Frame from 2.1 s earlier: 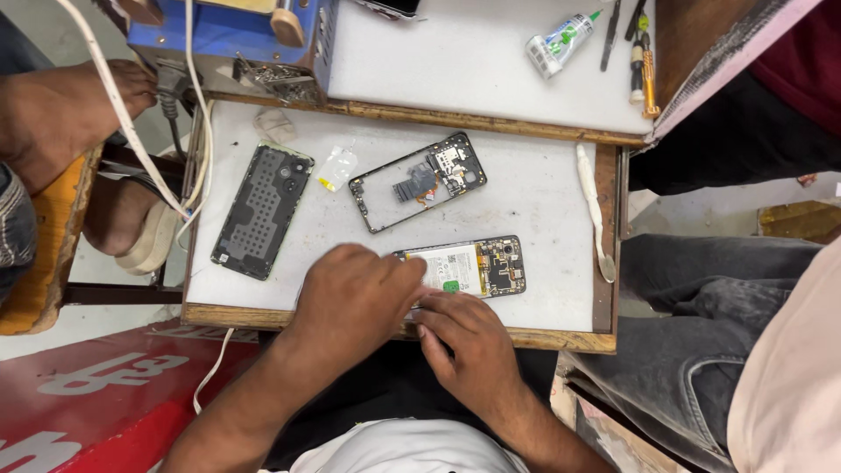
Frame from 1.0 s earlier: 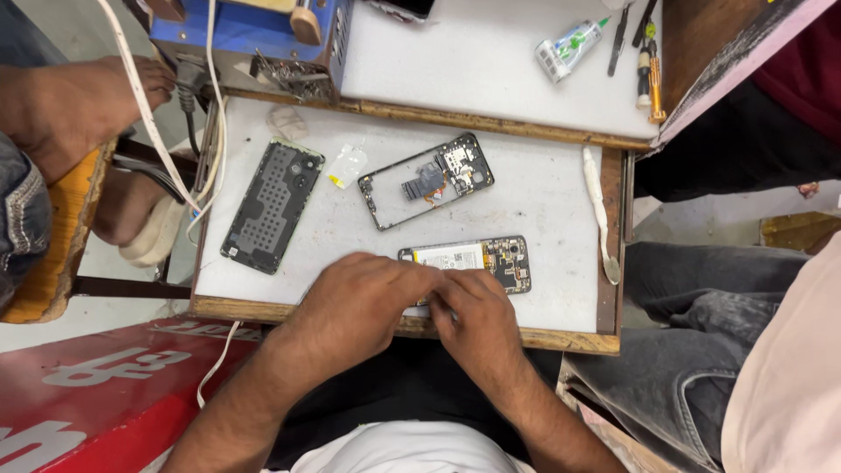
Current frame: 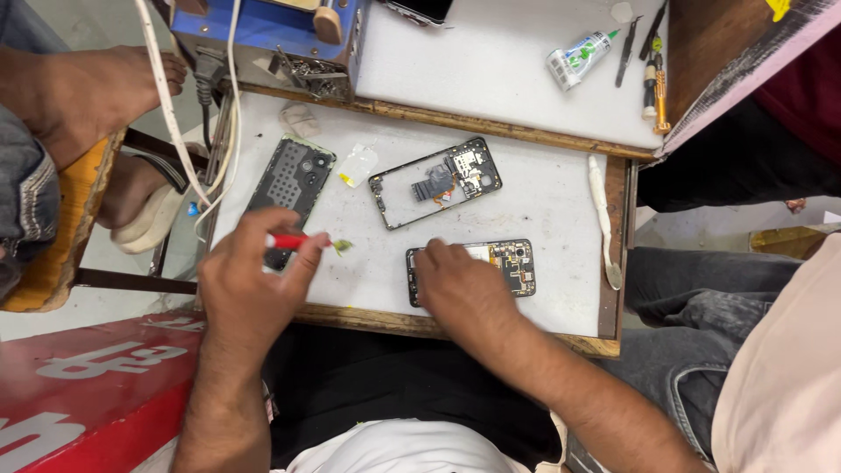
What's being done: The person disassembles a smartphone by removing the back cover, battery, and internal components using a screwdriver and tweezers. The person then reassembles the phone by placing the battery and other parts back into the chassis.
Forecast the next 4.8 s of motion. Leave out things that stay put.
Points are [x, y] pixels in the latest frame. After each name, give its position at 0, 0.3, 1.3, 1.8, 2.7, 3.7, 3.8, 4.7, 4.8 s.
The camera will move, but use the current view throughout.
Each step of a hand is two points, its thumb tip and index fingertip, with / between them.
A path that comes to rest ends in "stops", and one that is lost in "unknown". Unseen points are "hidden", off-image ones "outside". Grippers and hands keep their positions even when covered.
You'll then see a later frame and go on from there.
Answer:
smartphone chassis with screen and circuit board: [470, 272] [470, 272] [472, 274] [509, 268] [502, 278] [498, 276] [503, 278] [508, 278] [510, 278]
red-handled screwdriver: [300, 242] [260, 206] [292, 199] stops
flat metal tweezers: [653, 29] [653, 29] [653, 29] [653, 29] [653, 29] hidden hidden [519, 143] [474, 221]
white phone battery with yellow edges: [473, 255] [473, 255] [477, 263] [519, 267] [489, 289] [535, 274] [546, 270] [538, 272] [528, 274]
left hand: [324, 238]/[288, 221] [279, 196]/[255, 206] [437, 314]/[444, 267] [491, 331]/[473, 281] [381, 256]/[376, 246] [620, 50]/[633, 45] [641, 36]/[648, 23] [519, 160]/[517, 130] [461, 227]/[454, 203]
right hand: [430, 288]/[432, 270] [466, 217]/[467, 205] [580, 289]/[595, 245] [570, 264]/[508, 223] [570, 267]/[507, 230] [562, 259]/[493, 232] [565, 258]/[495, 231] [572, 262]/[505, 232] [573, 262]/[510, 230]

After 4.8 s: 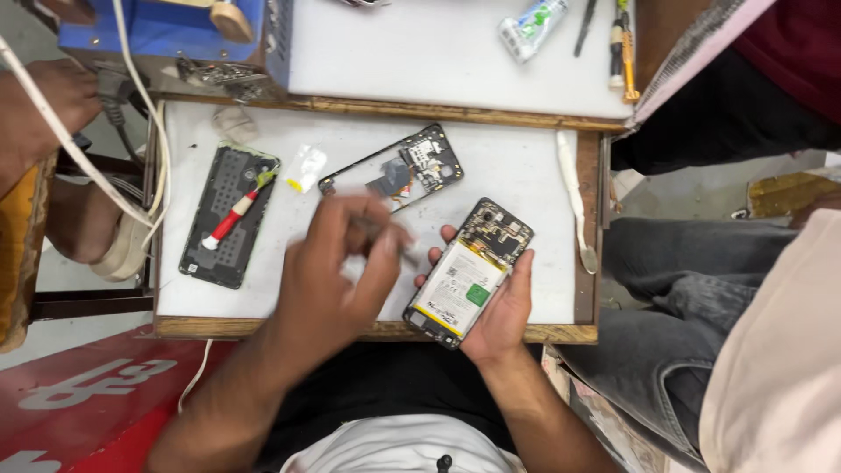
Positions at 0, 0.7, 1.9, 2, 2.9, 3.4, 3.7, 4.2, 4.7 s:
smartphone chassis with screen and circuit board: [469, 273] [465, 273] [470, 272] [468, 271] [411, 275] [446, 228] [448, 228] [450, 232] [457, 226]
flat metal tweezers: [385, 239] hidden hidden hidden [344, 230] [313, 238] [344, 256] [367, 251] [360, 281]
white phone battery with yellow edges: [460, 288] [452, 288] [457, 286] [455, 285] [403, 268] [447, 215] [451, 218] [453, 223] [460, 214]
left hand: [391, 236]/[379, 211] [396, 319]/[387, 309] [411, 333]/[411, 321] [412, 329]/[415, 314] [375, 229]/[383, 213] [308, 216]/[333, 214] [366, 254]/[367, 232] [385, 242]/[394, 222] [384, 278]/[374, 271]
right hand: [535, 251]/[466, 222] [533, 261]/[466, 225] [540, 265]/[476, 222] [535, 265]/[472, 221] [495, 235]/[435, 214] [471, 206]/[418, 191] [473, 214]/[419, 196] [476, 222]/[438, 206] [488, 200]/[438, 183]

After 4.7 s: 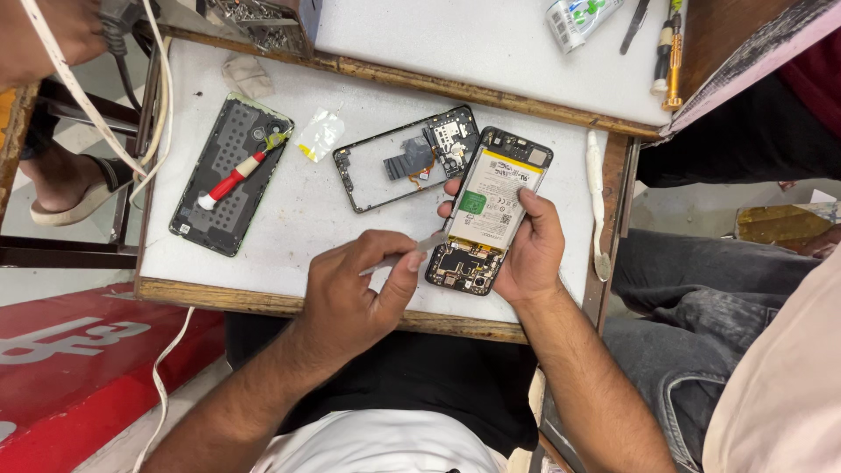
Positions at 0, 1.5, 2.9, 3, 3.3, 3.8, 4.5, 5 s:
smartphone chassis with screen and circuit board: [489, 212] [504, 208] [493, 212] [494, 210] [493, 209] [503, 210] [505, 207] [494, 200]
flat metal tweezers: [401, 255] [434, 245] [419, 232] [418, 227] [416, 220] [353, 192] hidden hidden
white phone battery with yellow edges: [494, 200] [507, 198] [497, 203] [501, 201] [511, 203] [503, 210] [438, 20] [438, 20]
left hand: [419, 256]/[409, 248] [434, 268]/[435, 247] [461, 219]/[447, 218] [461, 216]/[448, 217] [465, 207]/[454, 215] [421, 195]/[394, 197] [395, 11]/[372, 1] [197, 137]/[205, 105]
right hand: [528, 188]/[475, 165] [543, 192]/[488, 165] [555, 183]/[470, 173] [563, 182]/[467, 183] [560, 184]/[474, 171] [567, 183]/[485, 160] [579, 180]/[501, 154] [567, 174]/[496, 140]

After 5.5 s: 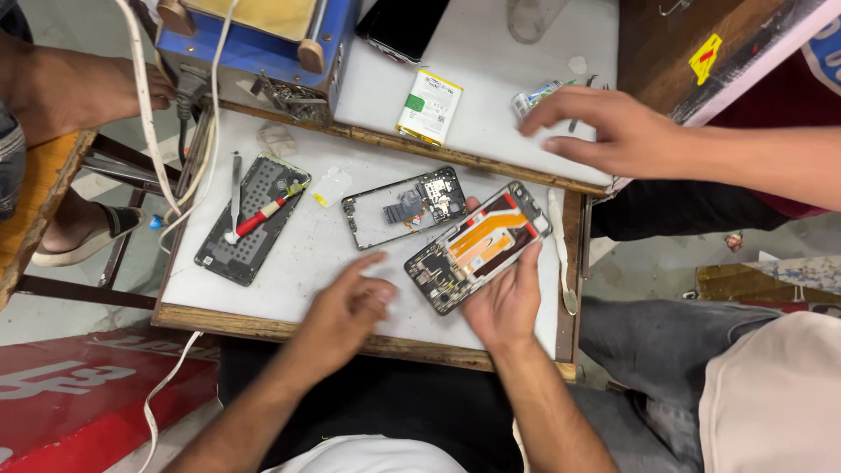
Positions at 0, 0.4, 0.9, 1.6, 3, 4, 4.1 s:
smartphone chassis with screen and circuit board: [477, 247] [425, 283] [455, 292] [459, 297] [468, 295] [455, 280] [455, 280]
left hand: [388, 294]/[387, 258] [375, 260]/[378, 233] [413, 247]/[413, 217] [445, 282]/[458, 264] [424, 399]/[440, 393] [414, 329]/[436, 289] [412, 327]/[435, 289]
right hand: [541, 239]/[497, 201] [539, 284]/[489, 266] [501, 273]/[439, 259] [499, 289]/[452, 276] [509, 280]/[450, 259] [485, 290]/[524, 241] [482, 290]/[518, 242]

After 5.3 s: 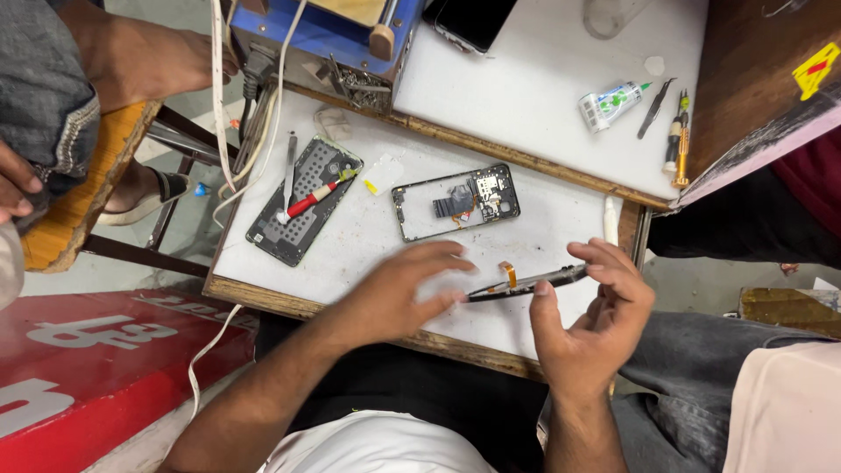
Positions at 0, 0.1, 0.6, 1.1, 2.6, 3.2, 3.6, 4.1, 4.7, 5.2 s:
smartphone chassis with screen and circuit board: [523, 284] [518, 285] [489, 276] [493, 274] [487, 269] [492, 271] [490, 268] [505, 267] [516, 262] [521, 261]
small thin metal blade: hidden hidden hidden hidden [471, 240] [476, 241] [479, 241] [469, 249] [505, 248] hidden
left hand: [459, 300]/[471, 271] [403, 247]/[406, 224] [333, 73]/[326, 38] [335, 77]/[328, 63] [463, 261]/[467, 241] [474, 261]/[476, 239] [465, 254]/[476, 232] [468, 255]/[467, 245] [496, 253]/[494, 242] [496, 257]/[496, 241]
right hand: [541, 283]/[597, 272] [526, 279]/[579, 272] [473, 273]/[508, 274] [476, 268]/[515, 262] [465, 264]/[498, 227] [465, 254]/[492, 238] [481, 275]/[507, 238] [536, 269]/[536, 223] [542, 268]/[533, 223] [541, 262]/[533, 226]

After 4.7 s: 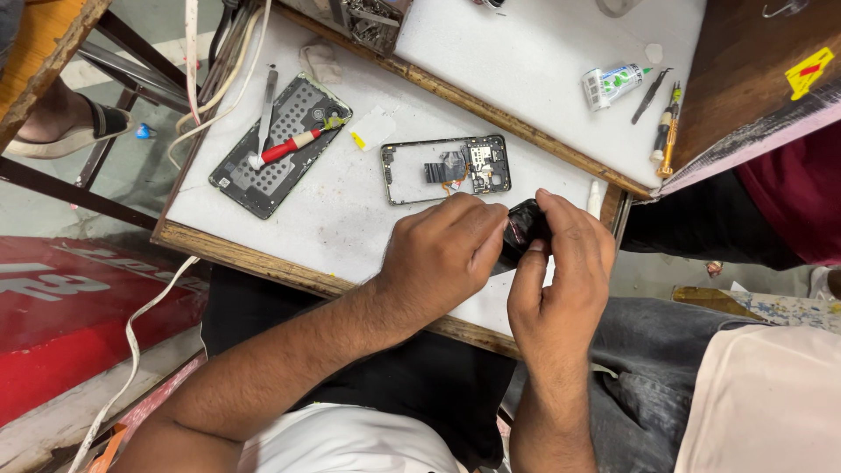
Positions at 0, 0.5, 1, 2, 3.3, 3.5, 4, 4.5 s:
smartphone chassis with screen and circuit board: [518, 236] [522, 236] [520, 238] [520, 239] [524, 260] [517, 257] [520, 254] [514, 247]
small thin metal blade: [509, 221] hidden hidden hidden hidden hidden [526, 253] [534, 248]
left hand: [498, 225]/[499, 214] [498, 229]/[502, 212] [502, 234]/[501, 219] [500, 231]/[505, 221] [497, 264]/[498, 255] [481, 266]/[490, 244] [505, 276]/[511, 251] [519, 261]/[513, 256]
right hand: [543, 245]/[543, 196] [542, 239]/[541, 200] [541, 245]/[533, 204] [536, 251]/[535, 208] [570, 270]/[559, 255] [576, 259]/[565, 253] [583, 250]/[569, 245] [583, 247]/[569, 241]

